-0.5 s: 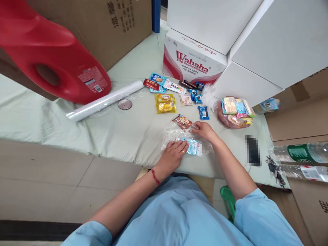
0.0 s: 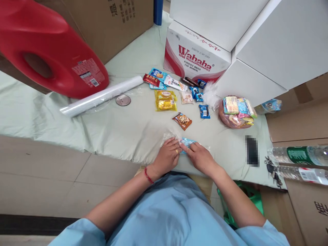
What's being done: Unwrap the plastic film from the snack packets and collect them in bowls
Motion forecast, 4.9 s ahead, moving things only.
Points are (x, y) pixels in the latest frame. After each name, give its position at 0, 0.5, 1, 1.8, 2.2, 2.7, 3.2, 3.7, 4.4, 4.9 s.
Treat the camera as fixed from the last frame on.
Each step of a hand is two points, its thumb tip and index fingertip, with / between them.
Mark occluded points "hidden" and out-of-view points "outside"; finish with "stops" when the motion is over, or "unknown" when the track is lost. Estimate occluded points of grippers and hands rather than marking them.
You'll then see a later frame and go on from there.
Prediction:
light blue and white snack packet: (188, 143) (187, 144) (189, 144) (192, 147) (192, 146) (185, 145) (185, 143) (187, 143) (189, 145) (196, 138)
clear plastic film sheet: (186, 143) (188, 145) (191, 145) (198, 149) (197, 148) (187, 146) (185, 144) (187, 143) (189, 146) (196, 138)
left hand: (178, 152)/(186, 151) (180, 138)/(165, 126) (184, 148)/(186, 148) (191, 163)/(191, 147) (192, 163)/(193, 147) (185, 160)/(192, 148) (185, 149)/(186, 149) (185, 154)/(189, 149) (189, 159)/(192, 150) (188, 140)/(190, 142)
right hand: (190, 153)/(179, 146) (189, 154)/(177, 147) (188, 155)/(182, 153) (207, 151)/(209, 146) (206, 150)/(207, 152) (190, 143)/(187, 141) (188, 149)/(187, 144) (193, 145)/(193, 138) (208, 140)/(197, 134) (217, 145)/(211, 142)

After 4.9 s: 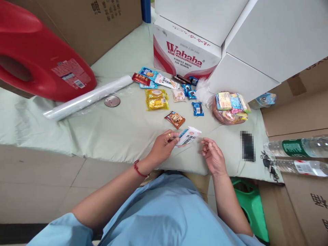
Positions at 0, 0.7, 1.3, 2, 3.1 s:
light blue and white snack packet: (188, 137) (192, 143) (231, 101) (235, 102) (270, 113)
clear plastic film sheet: (188, 137) (192, 143) hidden hidden hidden
brown bowl full of snacks: (231, 109) (231, 109) (231, 109) (230, 108) (263, 117)
left hand: (180, 139)/(182, 141) (180, 147)/(180, 142) (143, 147)/(146, 143) (141, 147)/(145, 145) (140, 147)/(146, 144)
right hand: (209, 143)/(205, 140) (194, 142)/(192, 139) (240, 96)/(237, 94) (227, 124)/(230, 124) (253, 127)/(257, 128)

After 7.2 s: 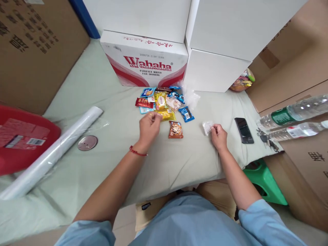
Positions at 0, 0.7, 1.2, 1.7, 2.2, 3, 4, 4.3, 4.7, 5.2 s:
clear plastic film sheet: (208, 127) (208, 130) (188, 137) (189, 132) (189, 137) (179, 148) (182, 158) (179, 141) (183, 139) (190, 136)
brown nut snack packet: (176, 130) (182, 132) (181, 129) stops
left hand: (158, 115)/(161, 119) (179, 129)/(177, 132) (191, 141)/(186, 137) (181, 129)/(179, 131) (179, 126)/(178, 129) (176, 125)/(177, 130) (184, 158)/(188, 149) (184, 141)/(183, 143) (178, 125)/(176, 129) (171, 122)/(166, 122)
right hand: (212, 128)/(211, 128) (213, 128)/(212, 127) (192, 138)/(189, 136) (198, 136)/(200, 136) (209, 138)/(207, 135) (205, 137)/(208, 136) (193, 148)/(189, 144) (195, 136)/(201, 122) (200, 139)/(200, 139) (211, 138)/(213, 137)

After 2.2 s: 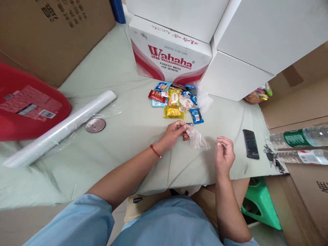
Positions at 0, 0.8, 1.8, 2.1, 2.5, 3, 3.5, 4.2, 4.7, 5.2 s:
clear plastic film sheet: (197, 139) (183, 150) (186, 162) (184, 144) (189, 142) (196, 140) (193, 140) (193, 134) (178, 150) (175, 152)
left hand: (190, 126)/(187, 129) (188, 124)/(186, 129) (190, 160)/(194, 151) (192, 142)/(190, 144) (189, 125)/(184, 129) (182, 120)/(176, 119) (184, 126)/(180, 124) (171, 121)/(170, 122) (154, 154)/(143, 152) (150, 159)/(135, 153)
right hand: (218, 144)/(216, 141) (214, 142)/(216, 141) (199, 151)/(196, 147) (204, 140)/(213, 126) (208, 144)/(207, 143) (220, 144)/(221, 144) (226, 145)/(228, 144) (210, 141)/(209, 142) (221, 151)/(217, 152) (200, 152)/(202, 144)

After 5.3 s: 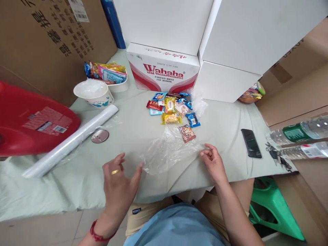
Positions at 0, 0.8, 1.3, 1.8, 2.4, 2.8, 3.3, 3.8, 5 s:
clear plastic film sheet: (170, 152) (175, 159) (178, 163) (172, 159) (174, 164) (169, 165) (169, 165) (169, 165) (169, 161)
yellow snack packet: (172, 118) (172, 118) (172, 118) (172, 118) (172, 118) (172, 118) (182, 113) (167, 154) (171, 155)
left hand: (143, 163)/(132, 155) (152, 174)/(150, 170) (169, 155)/(171, 143) (160, 153)/(159, 140) (161, 152)/(160, 140) (163, 156)/(162, 142) (163, 156)/(162, 143) (157, 155)/(160, 141) (145, 197)/(149, 182)
right hand: (201, 152)/(205, 144) (206, 156)/(206, 152) (200, 163)/(205, 141) (217, 159)/(217, 151) (207, 162)/(207, 155) (193, 131)/(191, 127) (183, 121)/(185, 113) (170, 162)/(167, 147) (195, 186)/(193, 173)

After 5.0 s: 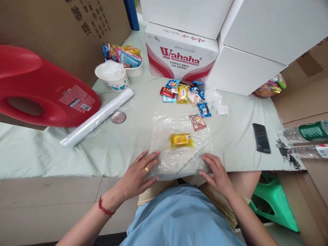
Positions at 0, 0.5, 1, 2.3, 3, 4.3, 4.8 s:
clear plastic film sheet: (181, 145) (180, 136) (169, 135) (172, 142) (189, 141) (172, 137) (182, 145)
yellow snack packet: (181, 141) (181, 141) (177, 140) (176, 141) (177, 139) (175, 137) (182, 145)
left hand: (157, 174)/(161, 161) (157, 130)/(157, 131) (168, 158)/(176, 146) unknown
right hand: (202, 170)/(201, 158) (203, 135)/(198, 134) (184, 142)/(179, 141) (182, 147)/(171, 143) (198, 141)/(198, 134) (176, 138)/(175, 135) (193, 145)/(191, 139)

